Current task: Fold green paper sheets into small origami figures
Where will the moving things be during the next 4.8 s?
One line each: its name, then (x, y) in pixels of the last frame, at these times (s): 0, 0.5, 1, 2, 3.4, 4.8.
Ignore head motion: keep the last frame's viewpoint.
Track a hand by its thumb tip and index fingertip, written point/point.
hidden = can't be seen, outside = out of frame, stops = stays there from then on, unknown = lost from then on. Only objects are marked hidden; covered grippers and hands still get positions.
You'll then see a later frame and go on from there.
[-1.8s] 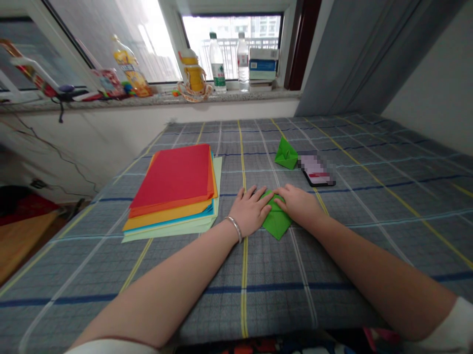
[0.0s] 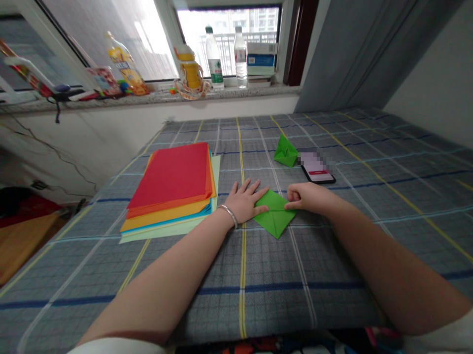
folded green paper sheet: (273, 212) (273, 212) (273, 211) (273, 212) (272, 212) (270, 181)
left hand: (268, 208)/(268, 188) (248, 209)/(259, 192) (246, 208)/(267, 194) (265, 209)/(271, 193) (250, 208)/(261, 193) (274, 214)/(276, 196)
right hand: (287, 208)/(293, 203) (297, 210)/(301, 208) (292, 210)/(275, 209) (284, 217)/(282, 215) (279, 201)/(287, 202) (277, 194)/(277, 198)

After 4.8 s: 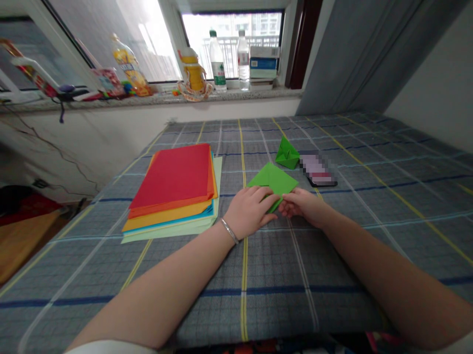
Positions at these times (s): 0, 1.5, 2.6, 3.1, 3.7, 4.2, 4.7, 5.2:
folded green paper sheet: (273, 183) (275, 206) (275, 210) (274, 204) (273, 199) (273, 199) stops
left hand: (277, 216)/(278, 198) (258, 200)/(257, 196) (257, 223)/(259, 211) (260, 216)/(258, 214) (262, 202)/(258, 206) (261, 201)/(258, 205) (260, 201)/(260, 194) (248, 209)/(245, 212)
right hand: (279, 197)/(280, 201) (287, 195)/(291, 198) (290, 204)/(283, 203) (285, 207)/(283, 206) (282, 202)/(291, 209) (281, 198)/(291, 206) (280, 198)/(281, 194) (280, 199)/(282, 195)

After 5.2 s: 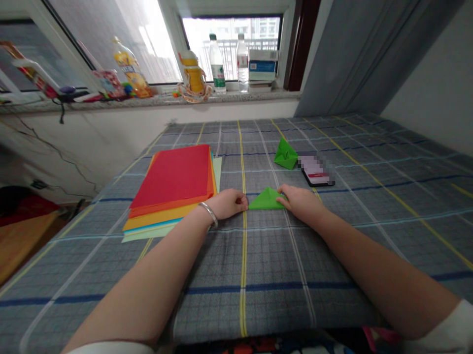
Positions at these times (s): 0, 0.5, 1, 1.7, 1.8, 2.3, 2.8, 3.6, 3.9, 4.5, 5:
right hand: (279, 199)/(280, 195) (278, 199)/(283, 198) (278, 199)/(282, 197) (285, 200)/(294, 203) (286, 201)/(299, 205) (289, 206)/(303, 213) (288, 201)/(287, 202) (288, 208)/(286, 212) (298, 208)/(294, 212) (305, 208)/(304, 213) (283, 209)/(285, 205)

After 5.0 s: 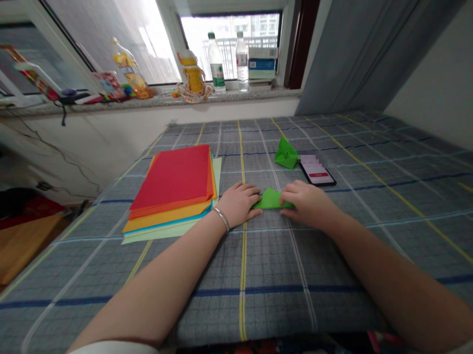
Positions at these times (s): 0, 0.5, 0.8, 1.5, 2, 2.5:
left hand: (263, 212)/(262, 199) (268, 204)/(266, 202) (271, 201)/(267, 202) (262, 196)/(260, 196) stops
right hand: (282, 210)/(285, 206) (279, 200)/(279, 203) (279, 201)/(277, 202) (287, 198)/(286, 200) (294, 195)/(293, 196) (297, 191)/(295, 191)

